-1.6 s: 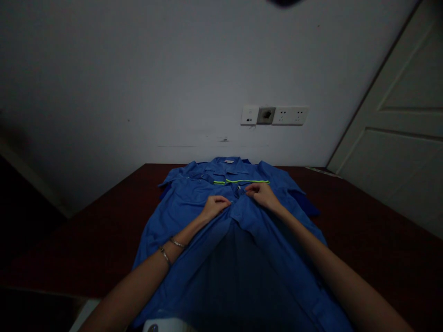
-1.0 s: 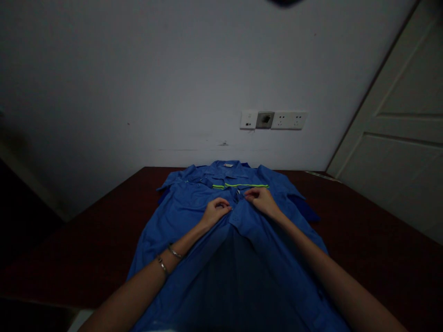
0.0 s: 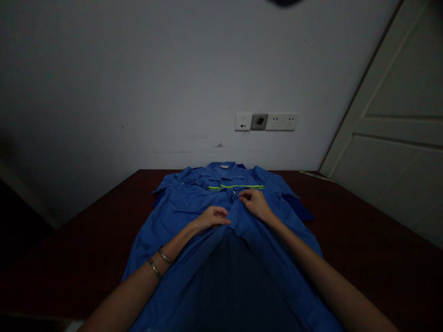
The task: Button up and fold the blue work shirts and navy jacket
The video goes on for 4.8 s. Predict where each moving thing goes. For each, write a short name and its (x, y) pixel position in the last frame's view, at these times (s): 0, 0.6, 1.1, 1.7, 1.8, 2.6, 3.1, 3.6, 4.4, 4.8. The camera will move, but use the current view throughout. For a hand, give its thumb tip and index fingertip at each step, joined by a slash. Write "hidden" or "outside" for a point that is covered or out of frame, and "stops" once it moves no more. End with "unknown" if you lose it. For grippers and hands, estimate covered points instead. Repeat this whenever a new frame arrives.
left hand: (232, 223)/(227, 219) (232, 222)/(227, 219) (232, 220)/(227, 217) (231, 218)/(227, 216) (232, 217)/(227, 216) (230, 220)/(227, 217) (231, 223)/(224, 221) (229, 218)/(225, 218) (227, 216)/(221, 218) (228, 207)/(222, 213)
right hand: (242, 198)/(237, 197) (242, 198)/(236, 197) (240, 199)/(236, 195) (237, 211)/(232, 211) (236, 213)/(231, 213) (234, 221)/(230, 217) (231, 221)/(231, 218) (229, 217)/(230, 215) (228, 214)/(229, 213) (227, 216)/(225, 212)

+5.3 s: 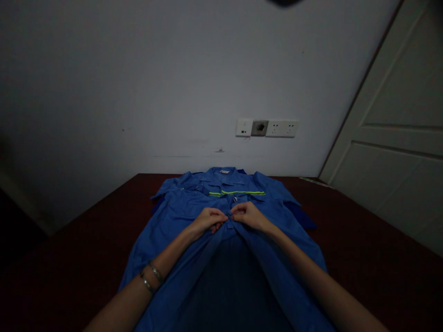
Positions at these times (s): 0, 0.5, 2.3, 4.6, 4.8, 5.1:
light blue work shirt: (226, 232) (224, 229) (216, 224) (44, 126) (19, 154) (78, 238)
left hand: (230, 219)/(226, 222) (219, 191)/(219, 196) (211, 158)/(212, 156) unknown
right hand: (233, 219)/(230, 215) (241, 191)/(240, 193) (233, 174)/(234, 175) outside/(24, 63) (25, 199)/(29, 169) (117, 260)/(107, 245)

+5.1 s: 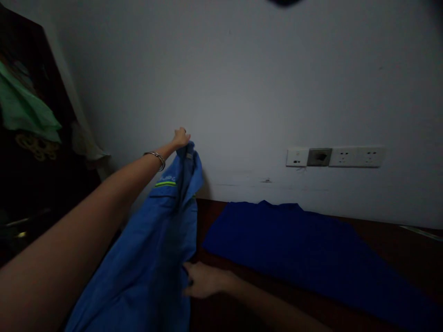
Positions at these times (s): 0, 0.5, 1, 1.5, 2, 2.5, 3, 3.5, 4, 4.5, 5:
light blue work shirt: (149, 254) (174, 229) stops
navy jacket with neon stripes: (294, 247) (294, 247) (294, 247) (294, 247) (296, 232) (298, 233) (302, 234) (305, 238) (389, 321) hidden hidden
left hand: (191, 136)/(187, 132) (219, 157)/(214, 159) (240, 190)/(237, 189) (232, 206)/(231, 205) (231, 197)/(230, 203) (231, 201)/(229, 201) (230, 199)/(230, 199) (229, 196)/(230, 196) (222, 173)/(224, 176) (198, 225)/(204, 220) outside
right hand: (182, 302)/(174, 278) (245, 250)/(239, 241) (322, 236)/(326, 227) (340, 229)/(346, 224) (341, 224)/(352, 227) (348, 226)/(351, 226) (349, 223)/(351, 223) (352, 224)/(354, 222) (395, 203)/(393, 200) outside unknown

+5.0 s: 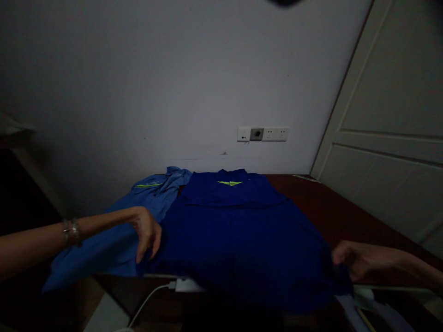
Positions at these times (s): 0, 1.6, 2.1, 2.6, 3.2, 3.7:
navy jacket with neon stripes: (235, 231) (226, 230) (228, 224) (234, 221) (234, 220) (239, 218)
left hand: (140, 261)/(150, 264) (205, 187)/(205, 187) (215, 166)/(216, 171) (242, 172)/(240, 178) (243, 178)/(243, 176) unknown
right hand: (350, 276)/(342, 274) (211, 196)/(210, 195) (239, 170)/(240, 171) (242, 187)/(237, 186) (248, 182)/(252, 176) (263, 174)/(263, 176)

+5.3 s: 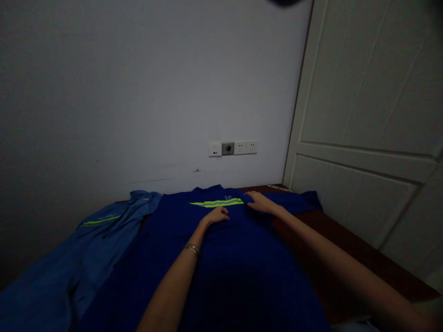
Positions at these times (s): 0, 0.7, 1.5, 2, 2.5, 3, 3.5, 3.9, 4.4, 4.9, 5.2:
navy jacket with neon stripes: (221, 258) (207, 275) (206, 281) stops
left hand: (231, 221)/(226, 220) (205, 230)/(202, 227) (203, 236)/(199, 234) (201, 232)/(200, 230) (204, 233)/(202, 229) (203, 235)/(203, 231) (203, 233)/(203, 230) (201, 232)/(202, 228) (204, 234)/(207, 229) (208, 239)/(212, 230) (209, 244)/(215, 232)
right hand: (249, 204)/(243, 196) (205, 231)/(205, 228) (207, 233)/(206, 230) (207, 234)/(208, 235) (208, 231)/(208, 230) (208, 231)/(209, 232) (208, 235)/(206, 229) (208, 234)/(207, 231) (210, 231)/(211, 231) (210, 231)/(215, 228) (211, 227)/(213, 229)

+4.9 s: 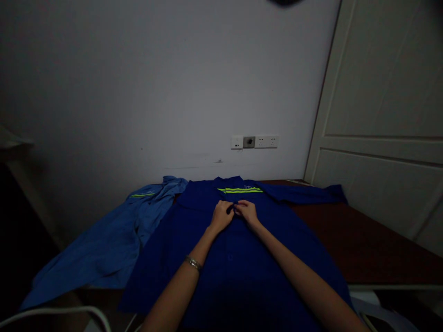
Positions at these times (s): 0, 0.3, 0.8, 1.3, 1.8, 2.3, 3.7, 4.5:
right hand: (234, 205)/(237, 204) (235, 201)/(236, 204) (234, 201)/(236, 203) (231, 206)/(232, 207) (231, 207)/(231, 208) stops

